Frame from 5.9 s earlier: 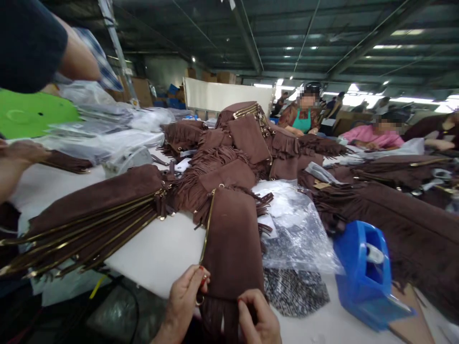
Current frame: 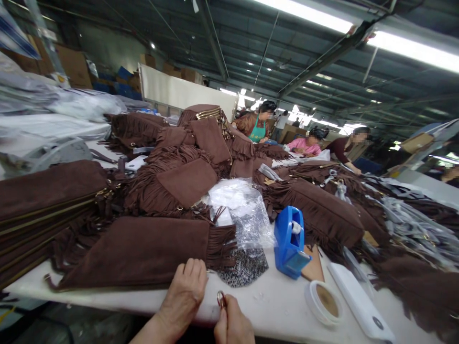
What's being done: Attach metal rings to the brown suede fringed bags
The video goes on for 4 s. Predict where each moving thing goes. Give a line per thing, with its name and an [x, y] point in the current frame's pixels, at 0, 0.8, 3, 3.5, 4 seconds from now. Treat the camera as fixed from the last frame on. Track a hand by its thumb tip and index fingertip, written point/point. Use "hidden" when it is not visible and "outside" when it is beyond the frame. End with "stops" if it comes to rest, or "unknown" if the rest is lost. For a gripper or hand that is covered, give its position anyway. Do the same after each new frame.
brown suede fringed bag: [147, 251] [137, 253] [153, 253] [66, 145] hidden
brown wrist strap with gold clasp ring: [221, 301] [202, 263] hidden [108, 198] hidden
left hand: [198, 273]/[203, 263] [193, 266]/[195, 273] [135, 281]/[162, 256] outside unknown
right hand: [228, 302]/[222, 294] [207, 268]/[203, 269] unknown

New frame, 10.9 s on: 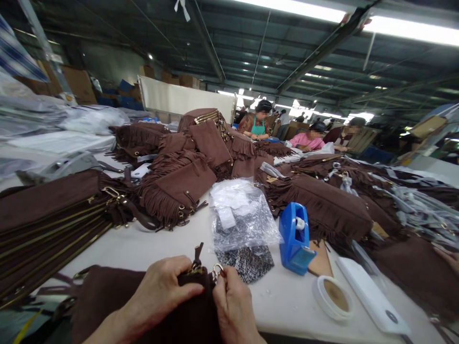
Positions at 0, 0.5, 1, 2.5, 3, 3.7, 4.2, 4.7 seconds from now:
brown suede fringed bag: [140, 308] [140, 312] [147, 311] [142, 320] [117, 320] [110, 326] [104, 331] outside
brown wrist strap with gold clasp ring: [218, 273] [217, 275] [222, 296] [184, 260] [169, 270] [168, 282] [168, 283] [179, 282]
left hand: [197, 283]/[182, 287] [200, 282]/[187, 292] [201, 293]/[193, 296] unknown
right hand: [223, 276]/[216, 283] [226, 276]/[216, 281] [225, 300]/[220, 312] [185, 280]/[184, 274] unknown

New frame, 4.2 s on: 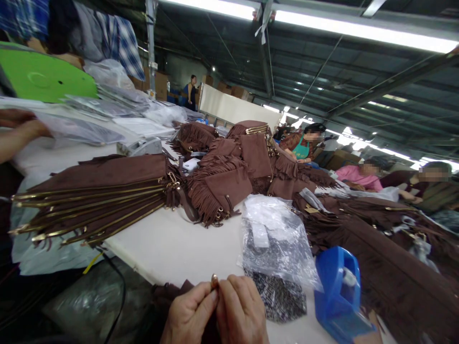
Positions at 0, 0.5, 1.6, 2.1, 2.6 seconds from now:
brown suede fringed bag: [186, 313] [166, 326] stops
brown wrist strap with gold clasp ring: [214, 284] [216, 285] [226, 289] [225, 288] [224, 285]
left hand: [225, 293]/[226, 299] [218, 292]/[221, 304] [217, 297]/[223, 277] [219, 290]/[226, 300] [217, 290]/[223, 292]
right hand: [224, 292]/[216, 291] [233, 284]/[223, 285] [231, 288]/[225, 300] [231, 289]/[223, 300] [225, 286]/[221, 292]

